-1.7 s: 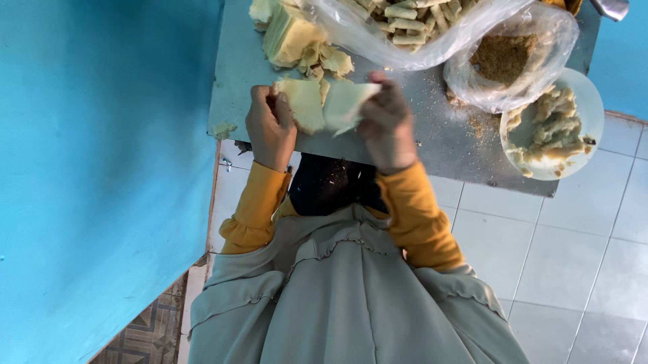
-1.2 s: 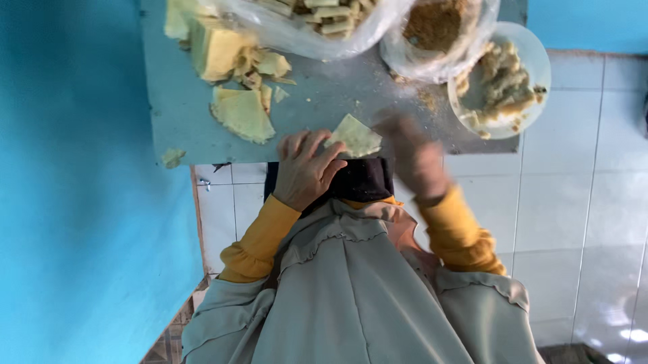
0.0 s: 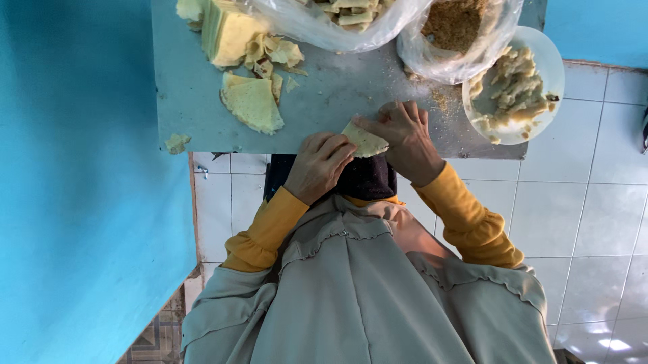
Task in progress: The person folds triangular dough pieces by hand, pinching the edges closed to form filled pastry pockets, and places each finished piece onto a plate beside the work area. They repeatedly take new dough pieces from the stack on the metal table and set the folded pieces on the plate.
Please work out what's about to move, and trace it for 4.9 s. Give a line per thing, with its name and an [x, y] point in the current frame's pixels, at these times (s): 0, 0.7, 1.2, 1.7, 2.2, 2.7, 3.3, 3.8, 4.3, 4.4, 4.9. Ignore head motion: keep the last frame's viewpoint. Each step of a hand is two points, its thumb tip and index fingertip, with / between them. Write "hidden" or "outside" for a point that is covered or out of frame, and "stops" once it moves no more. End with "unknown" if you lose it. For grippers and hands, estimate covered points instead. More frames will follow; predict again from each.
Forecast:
left hand: [351, 159]/[352, 148] [353, 158]/[354, 147] [349, 158]/[351, 147] [349, 158]/[351, 148] [352, 158]/[353, 148] [353, 159]/[354, 148] [353, 160]/[355, 149] [348, 147]/[339, 141] [343, 140]/[338, 132] [343, 141]/[339, 132] [339, 145]/[339, 134]
right hand: [369, 139]/[357, 122] [385, 138]/[365, 138] [526, 107]/[497, 89] [516, 98]/[489, 96] [379, 136]/[353, 118] [397, 132]/[366, 113] [394, 134]/[367, 121] [404, 155]/[379, 146] [424, 17]/outside [417, 20]/outside [447, 10]/outside

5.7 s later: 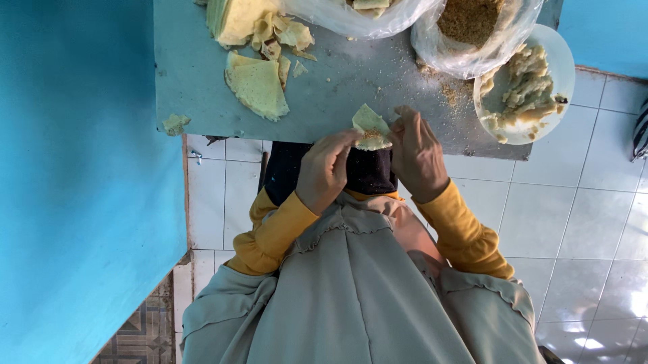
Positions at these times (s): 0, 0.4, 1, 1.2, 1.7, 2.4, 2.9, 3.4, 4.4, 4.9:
small stack of triangular dough sheets: [256, 86] [256, 86] [256, 86] [256, 86] [256, 86] [256, 86] [256, 86] [266, 86] [347, 121] [341, 120]
triangular dough sheet: [371, 129] [370, 125] [365, 119] [366, 118] [366, 116] [364, 115] [359, 105] hidden hidden hidden
left hand: [348, 146]/[356, 133] [359, 151]/[366, 134] [360, 144]/[365, 126] [361, 143]/[363, 128] [357, 126]/[356, 119] [353, 143]/[358, 119] [290, 96]/[278, 61] [260, 88]/[241, 62] [320, 112]/[338, 95] [339, 124]/[349, 114]
right hand: [394, 133]/[398, 111] [392, 135]/[395, 107] [375, 125]/[374, 89] [372, 139]/[381, 108] [374, 126]/[374, 95] [378, 135]/[376, 112] [366, 112]/[359, 79] unknown

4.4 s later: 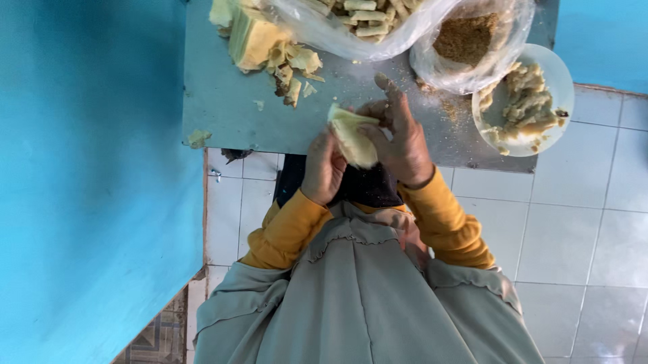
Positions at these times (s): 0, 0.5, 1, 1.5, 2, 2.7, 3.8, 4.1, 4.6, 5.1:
small stack of triangular dough sheets: [352, 135] [347, 135] [281, 110] [275, 114] stops
triangular dough sheet: hidden hidden [408, 103] [379, 135] [377, 138] [371, 138] [378, 139] [366, 139] [379, 138] [380, 135]
left hand: [329, 129]/[346, 114] [347, 140]/[357, 131] [292, 124]/[255, 103] [358, 163]/[361, 150] [355, 163]/[359, 151] [359, 153]/[349, 146] [353, 146]/[347, 137] [352, 148]/[346, 139] [353, 151]/[359, 140] [369, 162]/[377, 141]
right hand: [369, 128]/[390, 79] [368, 143]/[383, 105] [410, 124]/[430, 94] [532, 120]/[518, 95] [494, 110]/[475, 104] [387, 157]/[370, 134] [455, 43]/[460, 34] [375, 145]/[377, 137] [405, 139]/[404, 121] [399, 143]/[400, 115]

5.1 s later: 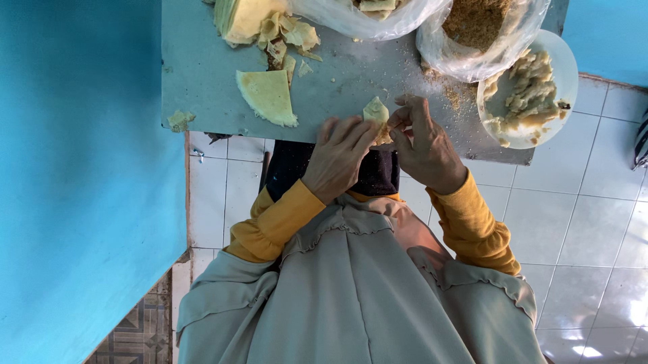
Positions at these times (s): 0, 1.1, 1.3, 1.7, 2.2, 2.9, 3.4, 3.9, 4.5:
small stack of triangular dough sheets: [267, 96] [267, 96] [267, 96] [267, 96] [267, 96] [267, 96] [273, 96] [278, 95] [339, 99]
triangular dough sheet: [377, 120] [372, 111] [372, 114] [373, 113] [373, 110] [377, 109] [376, 94] hidden hidden
left hand: [364, 148]/[373, 127] [366, 132]/[372, 123] [367, 138]/[370, 123] [368, 119]/[360, 111] [357, 125]/[359, 116] [362, 137]/[356, 116] [313, 90]/[301, 55] [277, 84]/[265, 79] [332, 102]/[336, 81]
right hand: [396, 129]/[400, 101] [380, 118]/[377, 90] [381, 134]/[382, 111] [382, 121]/[379, 86] [379, 119]/[385, 96] [386, 127]/[389, 107] [392, 102]/[394, 59] [357, 81]/[349, 39] [356, 106]/[368, 66]

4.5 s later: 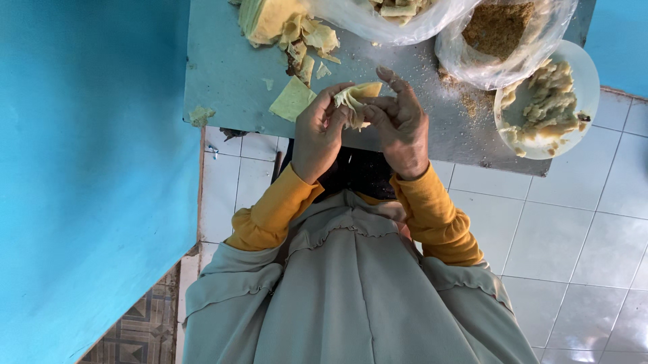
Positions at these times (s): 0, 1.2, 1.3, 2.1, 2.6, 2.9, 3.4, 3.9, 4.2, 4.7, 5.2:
small stack of triangular dough sheets: [354, 101] [303, 82] stops
left hand: [348, 104]/[353, 84] [359, 150]/[361, 139] [358, 150]/[361, 139] [359, 144]/[354, 133] [355, 131]/[343, 118] [352, 126]/[342, 116] [350, 126]/[345, 116] [349, 129]/[350, 117] [356, 135]/[362, 123] [362, 143]/[369, 124] [358, 140]/[369, 124]
right hand: [371, 110]/[385, 70] [537, 115]/[526, 89] [533, 112]/[524, 88] [396, 114]/[382, 88] [493, 55]/[471, 50] [469, 24]/[464, 16] [453, 47]/[457, 44] [390, 132]/[385, 116] [398, 118]/[397, 95] [406, 120]/[406, 86] [393, 126]/[388, 96]

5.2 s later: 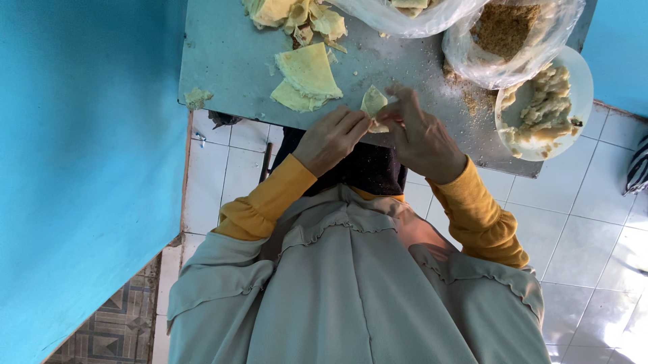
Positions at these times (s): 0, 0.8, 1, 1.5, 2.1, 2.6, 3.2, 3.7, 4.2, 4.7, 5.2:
small stack of triangular dough sheets: [308, 71] [308, 71] [308, 71] [308, 71] [308, 71] [310, 72] [339, 60] [352, 86] [291, 68] stops
triangular dough sheet: [375, 108] [372, 102] [370, 105] [372, 99] [368, 89] hidden hidden hidden hidden hidden hidden
triangular dough sheet: hidden hidden hidden hidden hidden hidden hidden hidden [382, 92] [370, 116] [372, 117]
triangular dough sheet: [294, 98] [294, 98] [294, 98] [294, 98] [294, 98] [312, 100] [321, 95] stops
left hand: [355, 134]/[367, 118] [364, 117]/[367, 104] [370, 111]/[360, 102] [358, 120]/[362, 103] [374, 106]/[363, 63] [297, 92]/[283, 60] [317, 82]/[319, 72] [353, 106]/[355, 101] [300, 87]/[270, 59] [349, 142]/[352, 131] [351, 144]/[356, 133]
right hand: [392, 121]/[390, 90] [377, 113]/[379, 77] [374, 112]/[373, 62] [378, 108]/[381, 80] [385, 108]/[384, 65] [416, 29]/outside [359, 70]/[382, 21] [370, 100]/[387, 60] [401, 111]/[401, 104] [544, 122]/[535, 85] [530, 104]/[513, 99]

